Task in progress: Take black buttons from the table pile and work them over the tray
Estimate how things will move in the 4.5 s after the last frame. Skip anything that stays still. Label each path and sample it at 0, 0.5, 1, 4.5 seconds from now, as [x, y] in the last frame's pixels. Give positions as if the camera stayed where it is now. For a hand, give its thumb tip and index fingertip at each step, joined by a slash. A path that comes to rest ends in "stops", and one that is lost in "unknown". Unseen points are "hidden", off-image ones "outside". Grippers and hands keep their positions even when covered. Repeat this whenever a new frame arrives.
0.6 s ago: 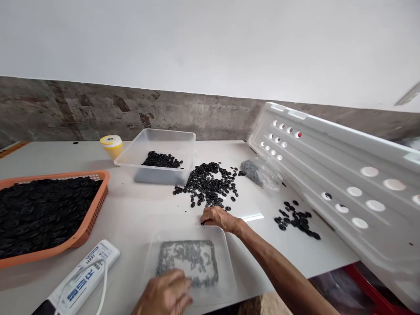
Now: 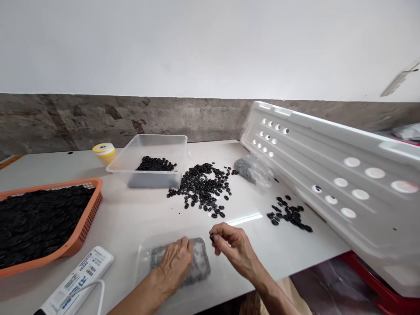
black button: [212, 237] [205, 272] [183, 278] [219, 257]
left hand: [176, 255]/[191, 251] [186, 253]/[193, 258] [179, 276]/[182, 274] [199, 218]/[198, 210]
right hand: [213, 234]/[210, 241] [204, 275]/[202, 266] [185, 275]/[176, 283] [224, 249]/[219, 262]

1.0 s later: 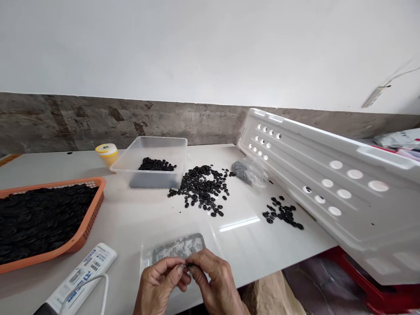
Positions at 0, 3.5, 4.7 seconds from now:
black button: [188, 266] [221, 246] [177, 271]
black button: hidden [199, 213] [160, 276]
left hand: [185, 263]/[187, 263] [201, 213]/[199, 207] [164, 278]/[165, 263]
right hand: [190, 264]/[182, 270] [225, 238]/[221, 251] [178, 262]/[178, 278]

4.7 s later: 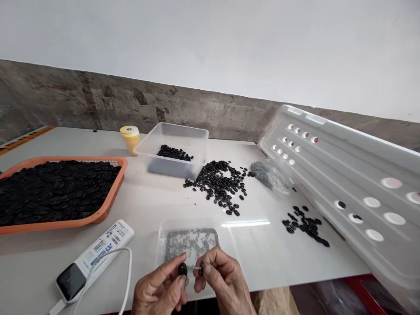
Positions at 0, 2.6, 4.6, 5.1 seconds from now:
black button: [201, 270] [195, 284] [205, 297] [200, 284]
black button: [182, 270] [190, 284] [203, 298] [196, 284]
left hand: [188, 274]/[186, 256] [189, 291]/[194, 270] unknown
right hand: [205, 262]/[200, 276] [192, 274]/[201, 290] [214, 303]/[200, 281] [217, 268]/[197, 268]

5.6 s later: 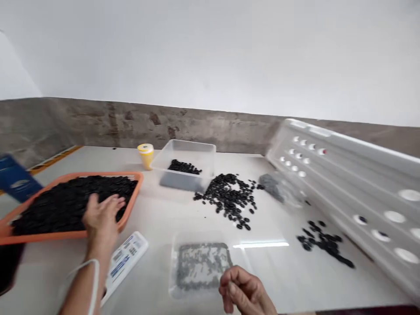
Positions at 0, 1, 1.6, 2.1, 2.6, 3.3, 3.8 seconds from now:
black button: hidden [231, 211] [232, 260] [235, 257] [225, 265] [218, 270] [223, 276]
left hand: [125, 201]/[110, 190] [196, 263]/[204, 262] unknown

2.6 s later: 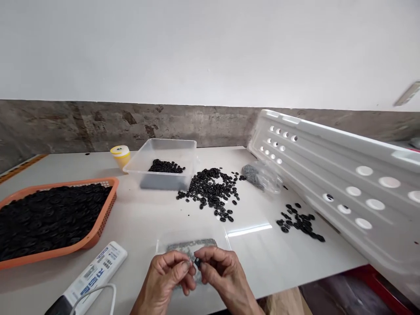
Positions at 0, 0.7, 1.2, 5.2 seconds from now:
black button: [198, 262] [192, 269] [195, 275] [237, 258]
left hand: [192, 260]/[194, 267] [194, 267]/[193, 275] [192, 284]/[196, 298] [213, 216]/[214, 212]
right hand: [198, 264]/[194, 259] [193, 268]/[191, 268] [199, 271]/[192, 271] [240, 251]/[234, 260]

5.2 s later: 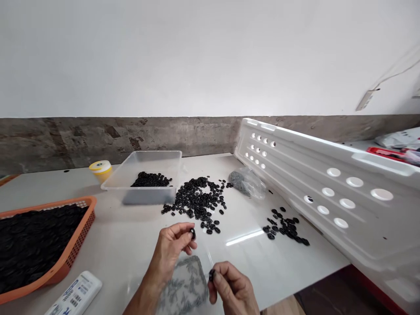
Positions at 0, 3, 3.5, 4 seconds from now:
black button: [211, 275] [167, 306] [166, 309] [163, 311]
black button: [193, 234] hidden hidden [160, 314]
right hand: [213, 267]/[210, 277] [168, 293]/[170, 313] [165, 294]/outside [162, 299]/outside

